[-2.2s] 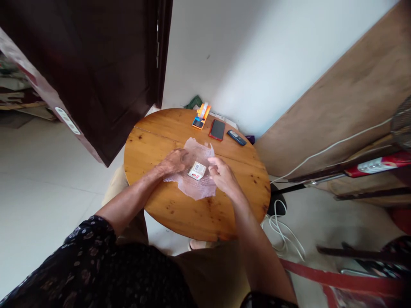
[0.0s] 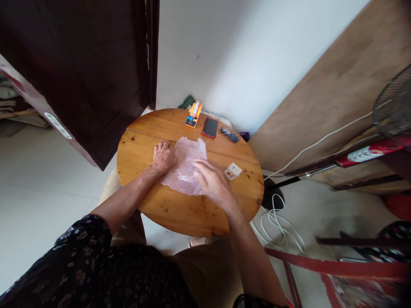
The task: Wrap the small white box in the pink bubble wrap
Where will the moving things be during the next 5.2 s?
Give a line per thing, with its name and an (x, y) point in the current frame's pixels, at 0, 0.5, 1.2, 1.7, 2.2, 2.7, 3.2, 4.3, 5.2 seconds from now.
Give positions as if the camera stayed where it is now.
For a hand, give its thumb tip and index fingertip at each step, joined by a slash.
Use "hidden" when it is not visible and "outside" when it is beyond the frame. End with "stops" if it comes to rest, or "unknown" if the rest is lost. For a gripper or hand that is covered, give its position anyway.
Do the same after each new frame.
small white box: (232, 171) (232, 171) (232, 171) (232, 168) (233, 170) (233, 170) (233, 170) (201, 158) (194, 160)
left hand: (176, 154)/(176, 149) (175, 154)/(175, 149) (190, 177)/(191, 157) (181, 176)/(191, 159) (182, 170)/(186, 156) (190, 177)/(191, 158) (198, 191)/(204, 166) (185, 167)/(188, 161) (183, 169)/(186, 152)
right hand: (196, 172)/(189, 165) (204, 172)/(201, 164) (206, 165)/(204, 165) (225, 168)/(231, 158) (178, 154)/(169, 149) (199, 177)/(199, 163) (200, 176)/(200, 163) (198, 163)/(201, 151) (194, 167)/(192, 155)

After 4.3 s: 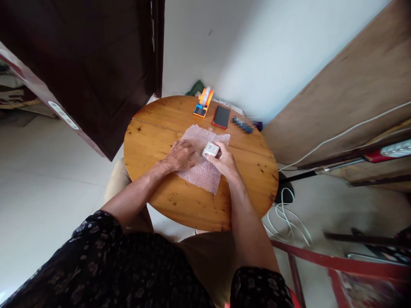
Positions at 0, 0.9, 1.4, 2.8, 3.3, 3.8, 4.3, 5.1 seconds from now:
small white box: (211, 151) (203, 153) stops
pink bubble wrap sheet: (202, 158) (202, 158) (202, 155) (206, 148) (206, 148) (207, 151) (207, 151) (202, 147)
left hand: (193, 160)/(197, 153) (191, 162)/(195, 144) (190, 158)/(195, 146) (198, 148)/(194, 145) (196, 145)/(191, 146) (199, 146)/(194, 146) (201, 147)/(197, 145) (196, 147)/(197, 143)
right hand: (207, 156)/(211, 143) (202, 160)/(201, 148) (195, 185)/(195, 178) (218, 150)/(213, 150) (204, 150)/(205, 151) (207, 152)/(206, 155) (208, 151)/(206, 156) (201, 155)/(198, 154)

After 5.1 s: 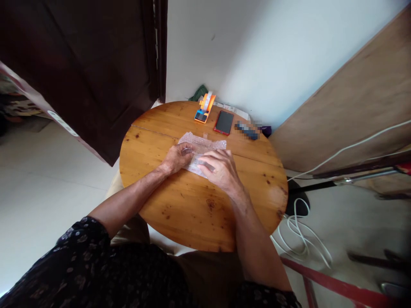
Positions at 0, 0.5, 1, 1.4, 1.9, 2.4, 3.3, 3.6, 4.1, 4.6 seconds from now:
pink bubble wrap sheet: (200, 155) (197, 155) (195, 153) (197, 153) (205, 150) (209, 158) (210, 159) (211, 158) (210, 158) (204, 155)
left hand: (194, 155)/(195, 150) (183, 150)/(180, 149) (180, 157)/(174, 157) (183, 155)/(183, 156) (194, 165)/(195, 166) (197, 166)/(203, 161) (196, 166)/(204, 163) (196, 165)/(204, 163) (197, 166)/(205, 164) (199, 165)/(206, 166)
right hand: (198, 163)/(195, 162) (197, 166)/(194, 159) (196, 165)/(192, 156) (196, 165)/(190, 158) (195, 167)/(196, 148) (207, 168)/(205, 147) (217, 168)/(223, 172) (214, 166)/(221, 172) (214, 161)/(219, 157) (207, 153)/(211, 148)

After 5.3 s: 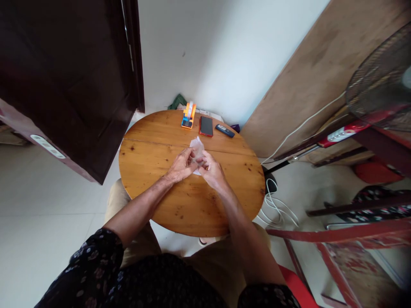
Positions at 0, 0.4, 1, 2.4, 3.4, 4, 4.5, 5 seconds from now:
small white box: (197, 165) (198, 165) (199, 163) (198, 162) (197, 171) stops
pink bubble wrap sheet: (197, 157) (197, 157) (198, 158) (197, 155) (194, 169) stops
left hand: (196, 165)/(198, 151) (195, 164)/(197, 163) (195, 166)/(198, 163) (195, 165)/(200, 162) (192, 173)/(195, 165) (200, 166)/(195, 166) (199, 165)/(193, 155) (197, 166)/(190, 152)
right hand: (197, 168)/(198, 150) (208, 160)/(203, 146) (202, 145)/(197, 146) (198, 144)/(203, 144) (198, 173)/(194, 171) (197, 164)/(198, 165) (197, 167)/(197, 154) (198, 164)/(197, 154)

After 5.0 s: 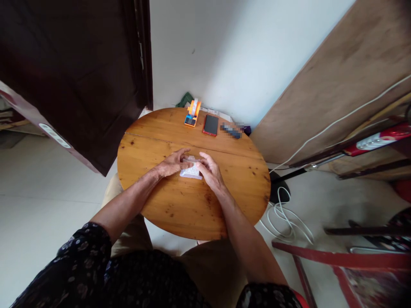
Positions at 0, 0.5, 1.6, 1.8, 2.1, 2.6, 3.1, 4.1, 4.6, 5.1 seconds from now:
left hand: (194, 164)/(191, 150) (195, 164)/(192, 150) (195, 165)/(194, 151) (195, 164)/(193, 156) (194, 164)/(190, 160) (192, 161)/(188, 161) (190, 162)/(189, 159) (191, 161)/(188, 158) (188, 159)/(191, 152) (188, 164)/(193, 162)
right hand: (196, 162)/(197, 152) (198, 159)/(197, 154) (196, 154)/(194, 159) (197, 153)/(195, 158) (199, 152)/(197, 157) (195, 159)/(192, 163) (196, 164)/(191, 168) (192, 176)/(189, 154) (190, 170)/(190, 151) (188, 170)/(188, 152)

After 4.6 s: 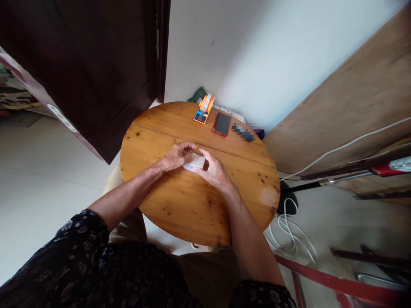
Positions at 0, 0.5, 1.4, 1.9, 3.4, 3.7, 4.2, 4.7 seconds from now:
left hand: (193, 157)/(197, 150) (192, 162)/(198, 161) (184, 150)/(187, 144) (195, 162)/(198, 148) (198, 164)/(198, 155) stops
right hand: (193, 168)/(196, 149) (192, 168)/(195, 149) (209, 159)/(212, 141) (201, 159)/(201, 149) (202, 149)/(202, 146) (203, 153)/(201, 157) (205, 155)/(202, 161) (201, 166)/(202, 156)

